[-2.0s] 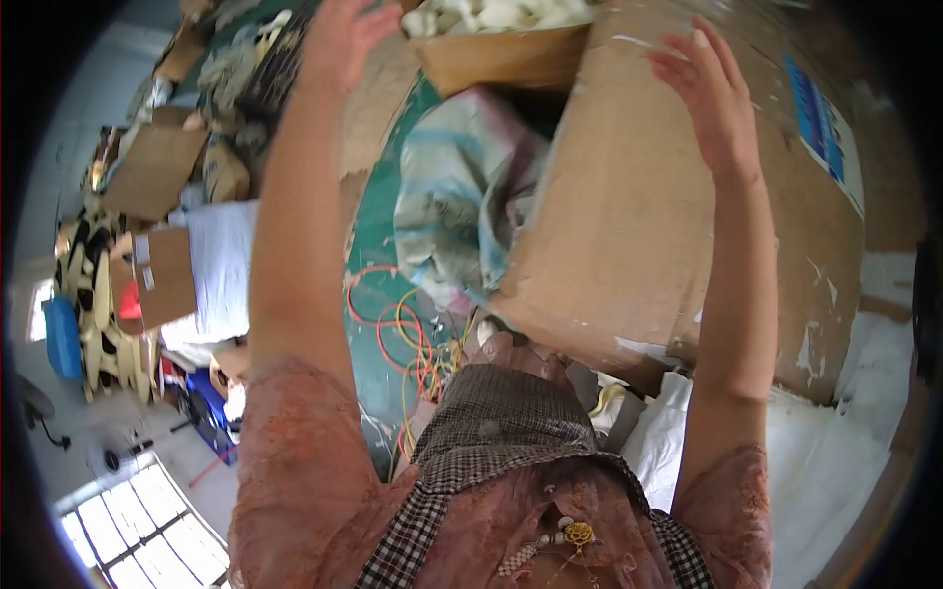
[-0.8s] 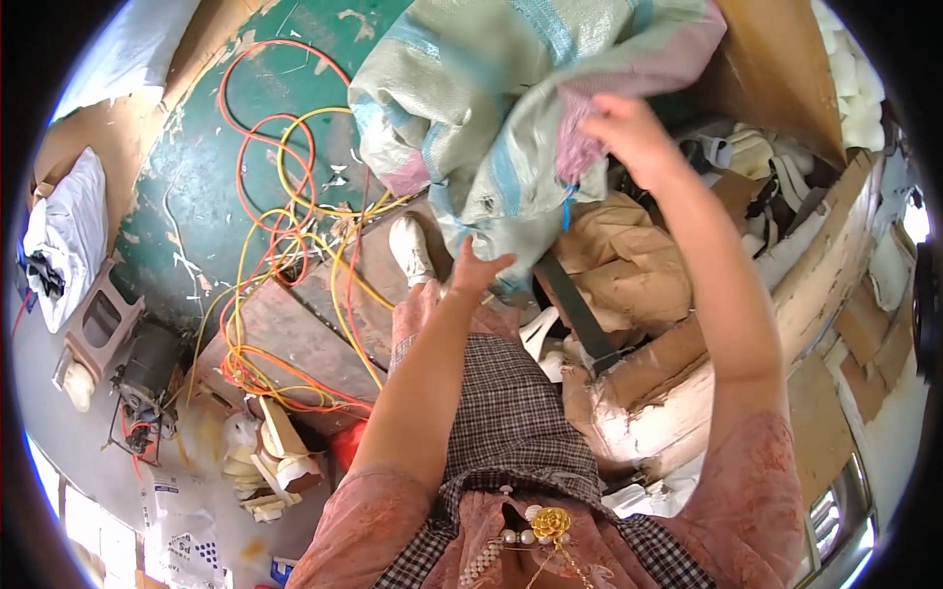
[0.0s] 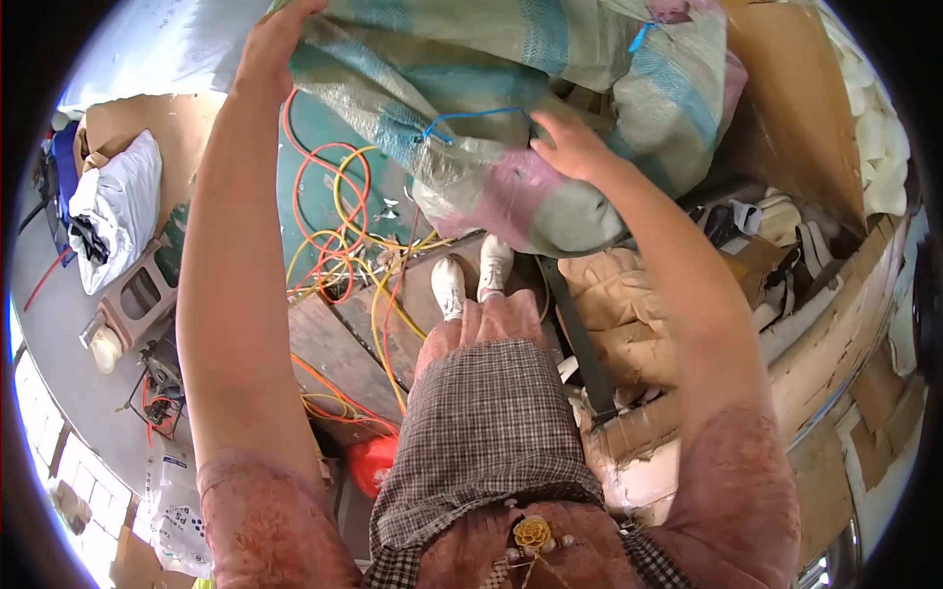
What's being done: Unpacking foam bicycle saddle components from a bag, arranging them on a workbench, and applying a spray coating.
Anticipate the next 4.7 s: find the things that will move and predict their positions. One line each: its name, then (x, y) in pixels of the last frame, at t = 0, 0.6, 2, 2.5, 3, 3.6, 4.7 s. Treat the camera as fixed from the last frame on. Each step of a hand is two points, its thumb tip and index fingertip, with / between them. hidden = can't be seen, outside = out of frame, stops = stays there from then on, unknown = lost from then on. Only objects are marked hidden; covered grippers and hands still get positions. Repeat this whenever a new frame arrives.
green woven sack with blue and pink stripes: (516, 110) (542, 153) hidden hidden outside stops
white foam saddle: hidden hidden hidden hidden hidden (619, 568) outside
left hand: (306, 5)/(309, 8) (512, 142)/(528, 114) unknown
right hand: (535, 142)/(536, 120) (566, 142)/(569, 110) unknown

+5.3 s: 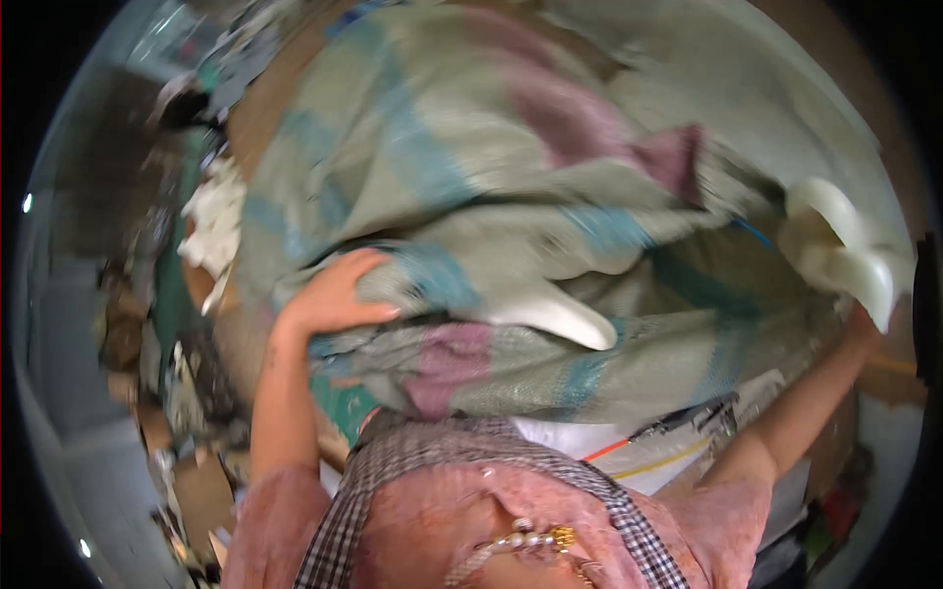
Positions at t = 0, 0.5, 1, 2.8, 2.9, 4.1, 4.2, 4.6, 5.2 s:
green woven sack with blue and pink stripes: (501, 228) (524, 230) (486, 226) (344, 291) (344, 291) (344, 291) (344, 291) (344, 291) (377, 260)
white foam saddle: (840, 250) (863, 266) (814, 270) (795, 256) stops
white foam saddle with center slot: hidden hidden hidden (363, 343) (341, 365) (491, 282) (491, 284) hidden hidden
left hand: (378, 306)/(383, 261) (391, 238)/(394, 231) (251, 238)/(264, 208) (313, 450)/(315, 364) (292, 459)/(299, 379) (440, 451)/(436, 444) (440, 452)/(437, 444) (420, 449)/(420, 444) (226, 265)/(193, 236)
right hand: (878, 278)/(875, 251) (905, 269)/(897, 257) (841, 211)/(861, 218) (405, 420)/(390, 380) (385, 433)/(363, 395) (488, 278)/(494, 255) (489, 279)/(496, 260) (385, 427)/(371, 418) (411, 286)/(406, 251)

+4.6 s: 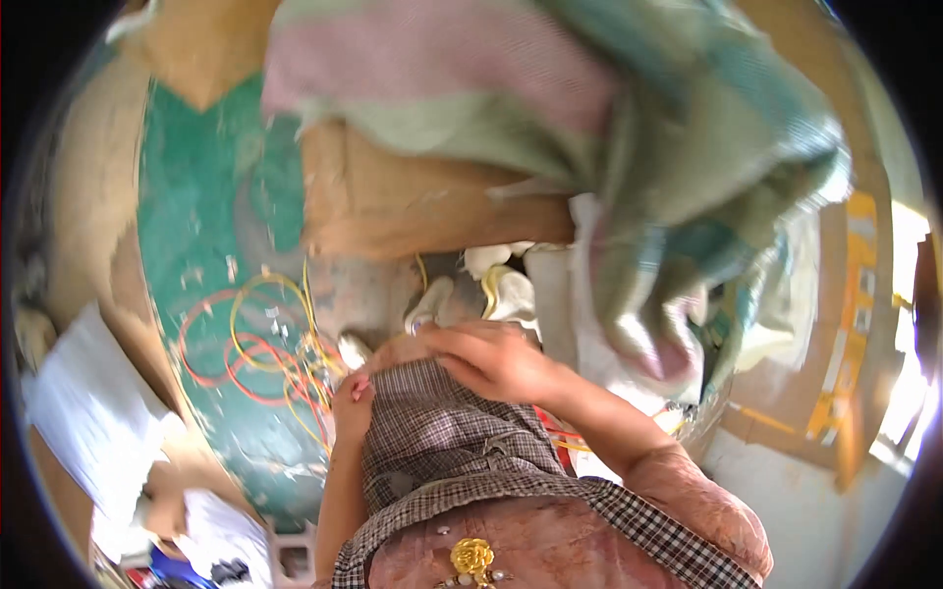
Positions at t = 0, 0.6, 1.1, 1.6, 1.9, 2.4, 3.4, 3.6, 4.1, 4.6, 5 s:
green woven sack with blue and pink stripes: (604, 133) (625, 146) (629, 67) (650, 90) (624, 84) (607, 81) stops
short stack of foam saddles: hidden hidden (797, 200) (717, 158) (734, 111) (733, 114) (875, 277) (785, 277) (752, 272) stops
long stack of foam saddles: hidden hidden hidden hidden hidden hidden hidden (670, 69) (670, 69) (670, 69) (612, 52)
right hand: (465, 353)/(449, 333) (701, 220)/(713, 192) (752, 131)/(742, 112) (719, 141)/(713, 122) (729, 87)/(728, 82) (734, 94)/(734, 96) (908, 288)/(914, 291) (830, 266)/(837, 268) (777, 284)/(787, 284) (679, 109)/(674, 95) (617, 42)/(621, 24)

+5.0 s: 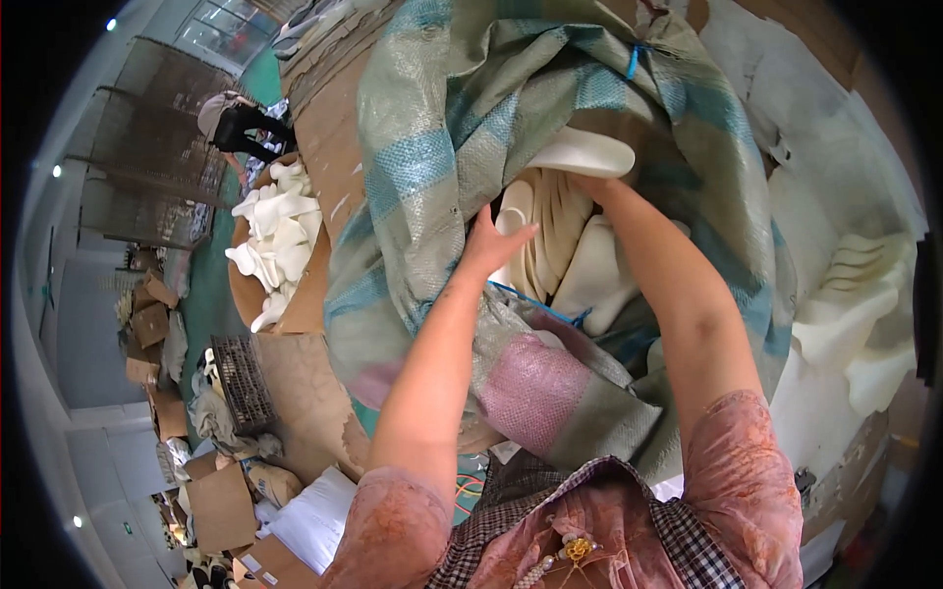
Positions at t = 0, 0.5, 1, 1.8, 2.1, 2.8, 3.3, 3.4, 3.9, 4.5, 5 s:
green woven sack with blue and pink stripes: (553, 236) (539, 239) (561, 270) (561, 270) (561, 270) (561, 270) (561, 270) (561, 270) (561, 270) (554, 287) (525, 375)
long stack of foam saddles: (538, 228) (508, 191) (515, 252) (534, 265) hidden (841, 442) stops
blue plastic string: (533, 302) (533, 302) (533, 302) (498, 328) (854, 487) (770, 506) (774, 410) (731, 349) (324, 466) hidden hidden
left hand: (530, 226)/(492, 191) (384, 109)/(403, 107) (474, 347)/(467, 311) (489, 315)/(445, 276) unknown
right hand: (553, 184)/(544, 158) (496, 179)/(503, 126) (540, 267)/(544, 198) (614, 349)/(692, 234) unknown

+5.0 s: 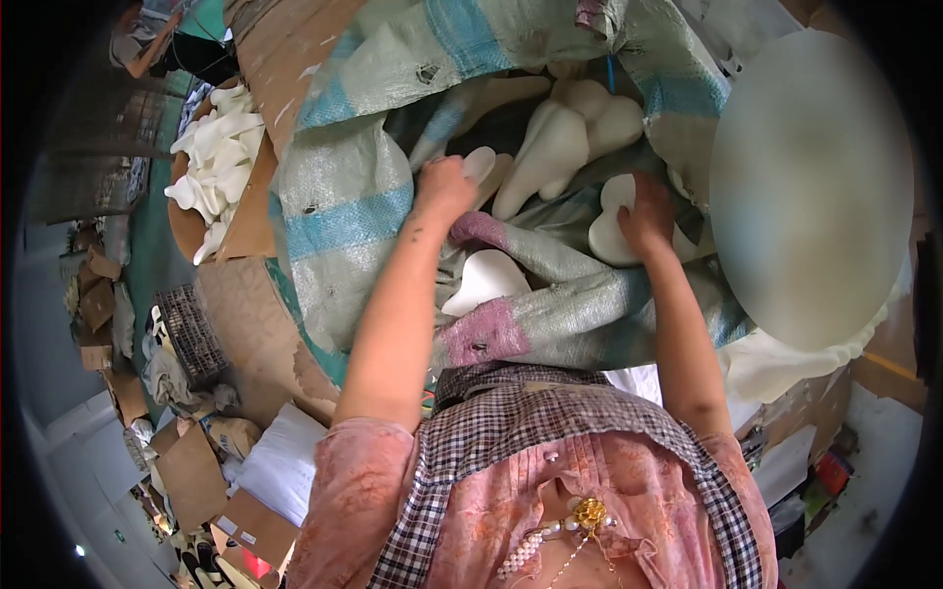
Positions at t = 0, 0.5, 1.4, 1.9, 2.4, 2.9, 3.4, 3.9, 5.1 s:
green woven sack with blue and pink stripes: (501, 184) (501, 184) (501, 184) (501, 184) (501, 184) (501, 184) (501, 184) (501, 184) (445, 174)
white foam saddle: (486, 283) (491, 286) (519, 271) (602, 254) (629, 243) (508, 224) (712, 226) (762, 246) (762, 246)
small stack of foam saddles: (483, 172) (472, 182) (457, 192) (468, 184) (464, 213) (407, 229) (326, 150) (385, 166) (712, 379)
left hand: (473, 174)/(466, 166) (435, 213)/(425, 183) (423, 217)/(419, 184) (456, 166)/(455, 154) (489, 196)/(485, 169) (353, 151)/(367, 138) (293, 99)/(287, 89) (431, 236)/(451, 110) (439, 187)/(440, 179)
right hand: (635, 202)/(644, 174) (522, 297)/(534, 283) (557, 282)/(541, 259) (693, 275)/(687, 261) (694, 268)/(694, 279) (599, 200)/(589, 192) (725, 287)/(745, 242) (810, 286)/(825, 287) (471, 288)/(463, 264)

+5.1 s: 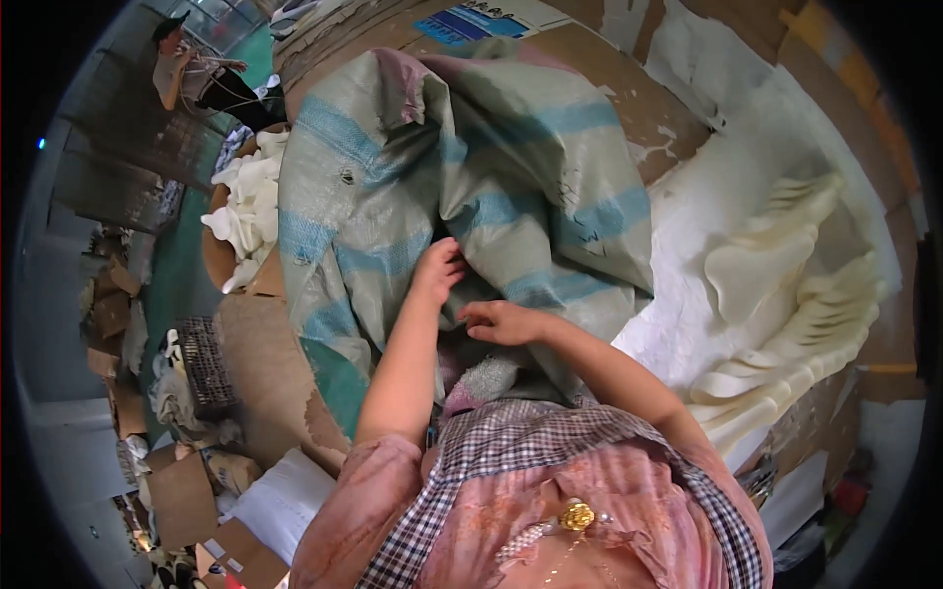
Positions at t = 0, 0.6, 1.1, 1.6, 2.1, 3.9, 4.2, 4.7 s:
green woven sack with blue and pink stripes: (464, 228) (495, 150) (518, 155) (500, 133) (518, 163) (557, 152) stops
nested white foam saddles: hidden hidden (493, 105) (492, 104) (525, 101) (740, 273) (749, 280) (749, 280)
small stack of foam saddles: (556, 221) (556, 221) (556, 221) (556, 221) (556, 221) (472, 217) (674, 266) (667, 355)
left hand: (458, 242)/(458, 237) (442, 24)/(431, 9) (496, 30)/(495, 29) (508, 74)/(489, 63) (537, 62)/(520, 54) (464, 190)/(522, 155) (693, 236)/(717, 217) (693, 293)/(692, 250)
right hand: (485, 327)/(478, 308) (650, 80)/(647, 44) (612, 95)/(616, 75) (547, 106)/(539, 94) (603, 134)/(610, 136) (752, 300)/(767, 283) (747, 299)/(759, 295) (688, 355)/(745, 338)

